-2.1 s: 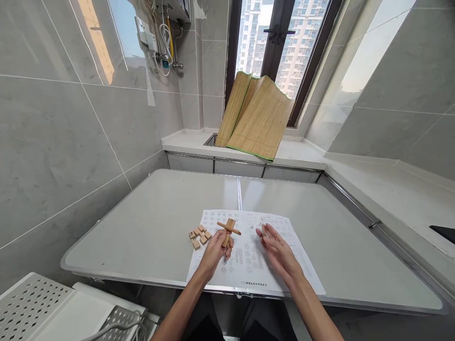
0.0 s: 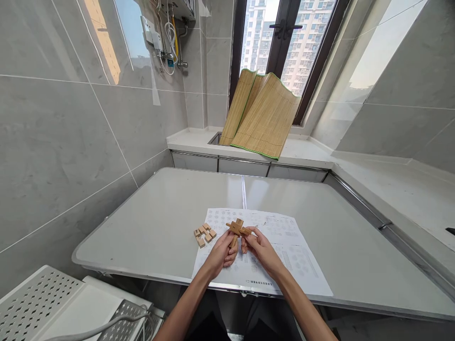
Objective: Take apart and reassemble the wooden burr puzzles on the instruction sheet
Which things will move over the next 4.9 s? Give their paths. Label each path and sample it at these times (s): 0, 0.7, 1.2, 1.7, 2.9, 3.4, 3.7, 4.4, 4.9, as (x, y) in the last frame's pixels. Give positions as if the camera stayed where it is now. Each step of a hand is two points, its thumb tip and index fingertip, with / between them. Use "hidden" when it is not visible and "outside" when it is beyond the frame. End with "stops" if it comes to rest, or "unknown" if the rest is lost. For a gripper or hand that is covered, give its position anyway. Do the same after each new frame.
flat brown wooden puzzle piece: (237, 232) (241, 234) (242, 236) (244, 233) (296, 221) stops
flat brown wooden puzzle piece: (245, 231) (241, 228) (239, 230) (241, 229) (296, 221) stops
flat brown wooden puzzle piece: (236, 228) (241, 229) (240, 230) (242, 229) (296, 221) stops
pale notched wooden block: (199, 238) (199, 238) (199, 238) (199, 238) (215, 233) (251, 248) (248, 248) (244, 247) (232, 233)
pale notched wooden block: (205, 234) (205, 234) (205, 234) (205, 234) (218, 231) (258, 247) (256, 248) (256, 250) (243, 247)
pale notched wooden block: (210, 230) (210, 230) (210, 230) (210, 230) (223, 229) (264, 247) (263, 247) (260, 244) (258, 249)
left hand: (235, 232)/(237, 237) (239, 236)/(238, 245) (240, 238)/(238, 247) (239, 236)/(238, 247) (225, 238)/(219, 221) (264, 268)/(257, 235) (255, 267)/(250, 240) (251, 261)/(245, 237) (234, 234)/(235, 238)
right hand: (247, 234)/(243, 234) (250, 234)/(244, 236) (247, 235)/(242, 237) (248, 236)/(242, 238) (292, 237)/(290, 239) (268, 259)/(267, 250) (261, 263)/(258, 236) (257, 257)/(258, 234) (242, 255)/(243, 237)

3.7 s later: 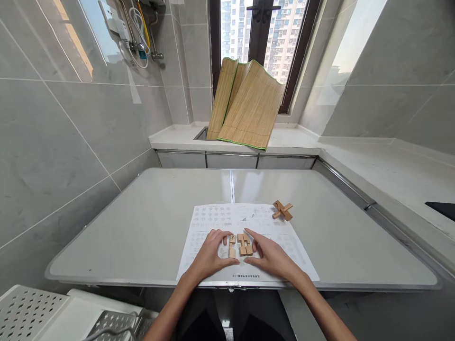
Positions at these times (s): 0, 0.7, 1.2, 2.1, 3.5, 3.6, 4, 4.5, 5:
pale notched wooden block: (232, 246) (228, 246) (214, 233) (214, 241) (217, 243) (216, 243) (217, 243) (222, 248) (222, 251)
pale notched wooden block: (241, 244) (239, 247) (227, 246) (213, 239) (216, 236) (217, 235) (217, 235) (221, 240) (221, 244)
pale notched wooden block: (247, 243) (243, 241) (240, 246) (235, 255) (237, 244) (238, 244) (241, 242) (231, 245) (225, 244)
left hand: (240, 264)/(235, 238) (235, 259)/(229, 235) (216, 233)/(219, 237) (222, 248)/(218, 228) (225, 253)/(218, 230) (225, 253)/(218, 230) (225, 253)/(218, 230) (228, 259)/(222, 233) (227, 261)/(225, 238)
right hand: (247, 260)/(243, 232) (240, 255)/(242, 230) (226, 254)/(227, 236) (221, 239)/(221, 236) (237, 240)/(240, 245) (239, 239)/(242, 246) (242, 250)/(242, 243) (230, 240)/(236, 248) (227, 243)/(231, 248)

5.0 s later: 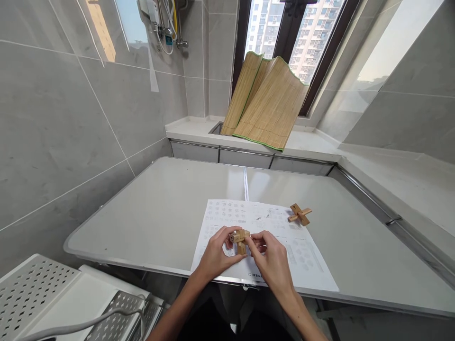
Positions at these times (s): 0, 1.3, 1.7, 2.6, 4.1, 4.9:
flat brown wooden puzzle piece: (300, 215) (300, 215) (300, 215) hidden (299, 211) (253, 234)
flat brown wooden puzzle piece: (300, 215) (300, 215) (300, 215) (300, 215) (299, 211) (255, 233)
flat brown wooden puzzle piece: (300, 215) (300, 215) (300, 215) (300, 215) (300, 211) (256, 237)
pale notched wooden block: (241, 244) (241, 244) (240, 242) (274, 236) (308, 229) (308, 229)
pale notched wooden block: (240, 237) (241, 237) (239, 236) (272, 235) (308, 229) (308, 229)
pale notched wooden block: (244, 238) (244, 238) (242, 237) (274, 236) (308, 229) (308, 229)
left hand: (244, 254)/(243, 232) (244, 254)/(244, 231) (244, 252)/(242, 229) (247, 256)/(243, 225) (215, 229)/(213, 227) (266, 260)/(259, 217)
right hand: (248, 237)/(250, 242) (248, 240)/(249, 243) (250, 237)/(247, 239) (281, 236)/(277, 249) (312, 206)/(313, 210) (266, 230)/(261, 234)

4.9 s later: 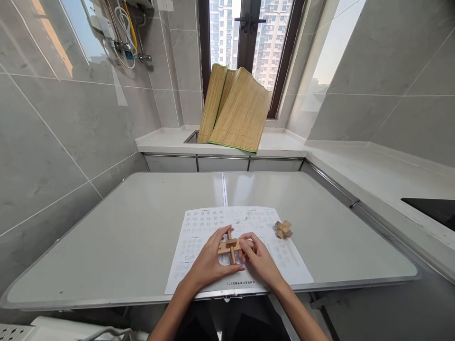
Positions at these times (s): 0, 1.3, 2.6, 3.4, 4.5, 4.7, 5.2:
flat brown wooden puzzle piece: (227, 246) (224, 250) (223, 236) (233, 241) (238, 251) (226, 237) (190, 221)
flat brown wooden puzzle piece: (231, 244) (229, 246) (235, 242) (247, 249) (242, 251) (228, 236) (192, 219)
flat brown wooden puzzle piece: (232, 248) (235, 250) (233, 241) (260, 249) (249, 249) (233, 236) (195, 219)
left hand: (244, 271)/(234, 227) (232, 251)/(231, 242) (232, 237)/(232, 233) (236, 237)/(231, 233) (259, 266)/(258, 237) (241, 248)/(237, 225) (204, 224)/(194, 211)
right hand: (241, 239)/(239, 243) (241, 246)/(238, 245) (225, 255)/(237, 222) (252, 261)/(258, 241) (253, 268)/(256, 235) (254, 265)/(256, 236) (261, 253)/(257, 243)

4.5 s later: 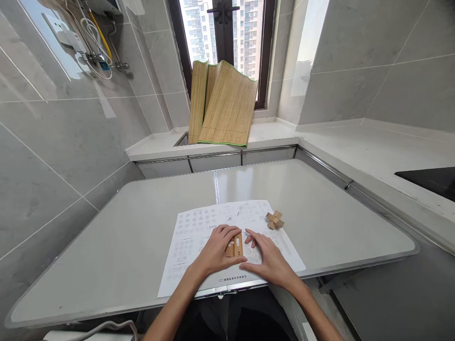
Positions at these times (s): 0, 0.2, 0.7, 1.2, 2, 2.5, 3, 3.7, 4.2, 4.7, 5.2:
flat brown wooden puzzle piece: (226, 248) (216, 235) (181, 224) (172, 232) stops
flat brown wooden puzzle piece: (231, 247) (218, 234) (183, 222) (179, 227) stops
flat brown wooden puzzle piece: (238, 244) (223, 233) (186, 221) stops
pale notched wooden block: (274, 220) (274, 220) (274, 220) (272, 220) (219, 247) (218, 241) (217, 242) (225, 249) (229, 244) (237, 243) (169, 255)
pale notched wooden block: (274, 220) (274, 220) (274, 220) (272, 220) (220, 246) (219, 241) (221, 242) (226, 247) (240, 245) (242, 242) (175, 251)
pale notched wooden block: (274, 220) (274, 220) (274, 220) (272, 220) (219, 247) (221, 238) (227, 245) (228, 244) (259, 237) (248, 243) (180, 247)
left hand: (248, 261)/(246, 232) (231, 244)/(226, 222) (195, 225)/(184, 214) (208, 240)/(208, 232) (232, 265)/(225, 235) (224, 245)/(224, 240) (212, 234)/(223, 243) (234, 258)/(229, 239) (239, 262)/(233, 236) (255, 262)/(251, 236) (186, 251)/(176, 241)
right hand: (243, 263)/(244, 230) (244, 260)/(245, 231) (249, 247)/(247, 238) (273, 220)/(279, 223) (225, 251)/(225, 250) (228, 246)/(229, 241) (228, 254)/(226, 232) (235, 249)/(232, 246) (261, 242)/(265, 247) (257, 243)/(251, 249) (255, 248)/(253, 250)

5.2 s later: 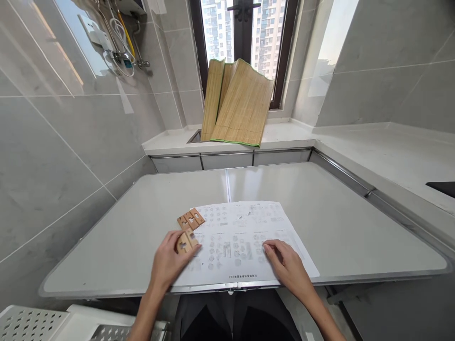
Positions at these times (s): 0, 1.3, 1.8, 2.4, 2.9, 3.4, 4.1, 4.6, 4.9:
flat brown wooden puzzle piece: (184, 224) (184, 224) (184, 224) (190, 226) hidden hidden (221, 237) (216, 236) (214, 229)
flat brown wooden puzzle piece: (191, 220) (191, 220) (191, 220) (194, 222) (195, 221) (229, 234) stops
flat brown wooden puzzle piece: (198, 216) (198, 216) (198, 216) (198, 217) (200, 217) (236, 232) (241, 235) (243, 231) (236, 221)
pale notched wooden block: (182, 245) (167, 245) stops
pale notched wooden block: (187, 242) (173, 241) stops
pale notched wooden block: (192, 239) (178, 236) stops
left hand: (198, 243)/(188, 233) (169, 237)/(165, 235) (165, 237)/(165, 236) (198, 228)/(194, 214) (202, 226)/(203, 219) (234, 246)/(239, 233) (224, 250)/(226, 237) (213, 244)/(211, 243) (210, 234)/(209, 244)
right hand: (267, 246)/(263, 249) (263, 251)/(264, 253) (264, 251)/(263, 252) (264, 250)/(261, 250) (264, 250)/(261, 251) (262, 249)/(260, 250) (243, 243)/(241, 236) (249, 234)/(250, 240) (239, 226)/(239, 229)

